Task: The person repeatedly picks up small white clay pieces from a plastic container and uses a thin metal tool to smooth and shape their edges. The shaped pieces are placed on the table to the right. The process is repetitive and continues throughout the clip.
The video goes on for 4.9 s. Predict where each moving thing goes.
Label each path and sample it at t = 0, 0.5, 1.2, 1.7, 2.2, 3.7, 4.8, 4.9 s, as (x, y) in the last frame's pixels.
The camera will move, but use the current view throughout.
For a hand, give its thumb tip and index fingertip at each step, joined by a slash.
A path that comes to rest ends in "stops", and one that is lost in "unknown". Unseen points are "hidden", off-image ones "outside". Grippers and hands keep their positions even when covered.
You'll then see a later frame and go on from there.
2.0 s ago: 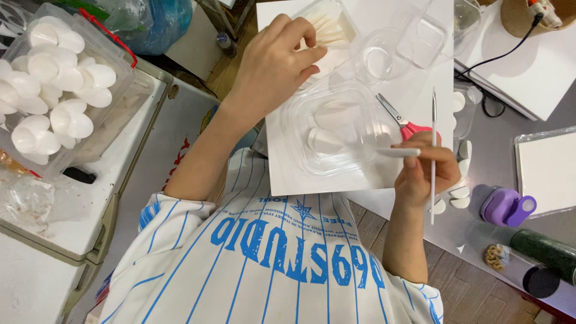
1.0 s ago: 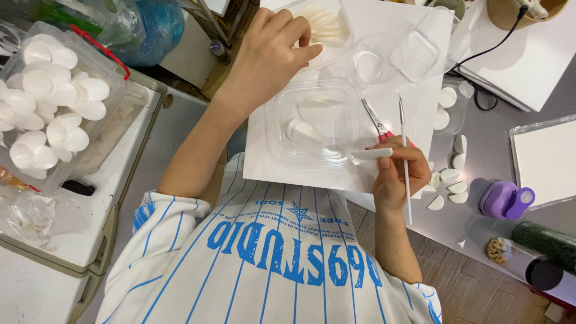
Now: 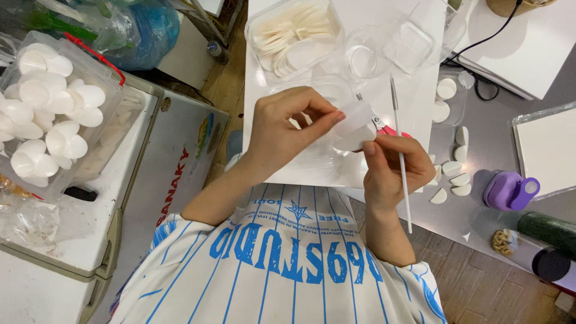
thin white-handled brush tool: (400, 153) (403, 147) (400, 146) (385, 151) (376, 141) (357, 151) (406, 186) (419, 199)
stack of folded white petals: (356, 138) (354, 125) (356, 121) (347, 131) (343, 138) (322, 158) (372, 177) (389, 181)
left hand: (337, 117)/(329, 117) (339, 129)/(332, 131) (342, 131)/(334, 132) (338, 133)/(339, 116) (342, 137)/(338, 127) (320, 189)/(322, 140) (365, 199)/(380, 154) (365, 210)/(387, 150)
right hand: (370, 141)/(380, 140) (370, 128)/(376, 124) (368, 125)/(374, 122) (352, 135)/(362, 135) (336, 143)/(348, 137) (344, 178)/(350, 158) (375, 185)/(390, 189) (392, 188)/(410, 192)

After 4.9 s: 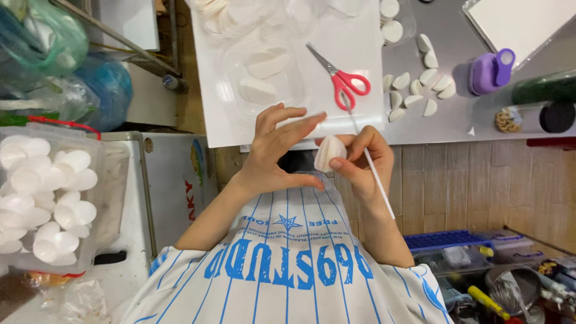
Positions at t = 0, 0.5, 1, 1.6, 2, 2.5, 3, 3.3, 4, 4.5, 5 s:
thin white-handled brush tool: (369, 157) (446, 139) (484, 138) (299, 127) (299, 125) (317, 131) (322, 136) (325, 142) (324, 148) (323, 148) (325, 143)
stack of folded white petals: (329, 154) (442, 128) (420, 93) stops
stack of folded white petals: (257, 90) (257, 90) (257, 90) (196, 126) (204, 116) (226, 122) (237, 134) (240, 143) (246, 165) (246, 162) (254, 149)
left hand: (323, 189)/(313, 126) (242, 147)/(219, 122) (207, 145)/(198, 131) (239, 122)/(234, 115) (234, 123)/(230, 104) (247, 130)/(237, 113) (255, 138)/(248, 128) (256, 145)/(250, 137) (253, 164)/(256, 160) (258, 164)/(257, 161) (264, 143)/(254, 141)
right hand: (340, 158)/(359, 155) (442, 116)/(455, 122) (495, 127)/(497, 105) (277, 128)/(274, 113) (266, 116)/(262, 106) (283, 122)/(282, 118) (288, 129)/(287, 124) (288, 133)/(286, 129) (289, 142)/(288, 139) (287, 142)/(287, 139) (289, 139)/(290, 129)

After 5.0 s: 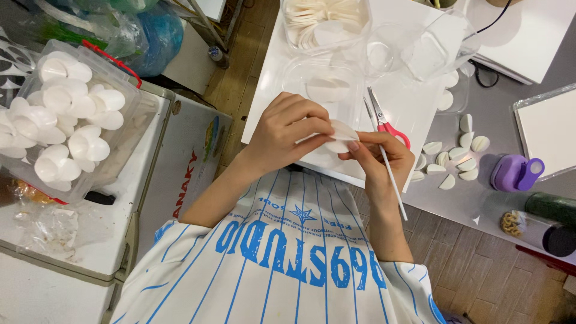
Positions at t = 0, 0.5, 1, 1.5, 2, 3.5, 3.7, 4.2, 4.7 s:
thin white-handled brush tool: (385, 157) (378, 157) (400, 160) (408, 141) (401, 143) (398, 151) (386, 141) (403, 153) (396, 155)
stack of folded white petals: (341, 138) (338, 142) (361, 146) (371, 123) (363, 121) (359, 138) (360, 148) (364, 145) (352, 147)
thin white oval petal: hidden hidden (323, 31) (345, 114) (354, 114) hidden hidden hidden hidden
left hand: (332, 137)/(326, 131) (330, 124)/(329, 114) (323, 29)/(315, 23) (342, 107)/(352, 95) (345, 119)/(354, 90) (341, 132)/(350, 119) (342, 139)/(351, 121) (352, 161)/(361, 143) (344, 162)/(348, 137)
right hand: (352, 142)/(355, 132) (349, 139)/(351, 131) (367, 140)/(374, 145) (374, 118)/(381, 123) (368, 120)/(369, 120) (385, 133)/(374, 133) (391, 144)/(374, 143) (373, 140)/(382, 133) (365, 146)/(371, 136)

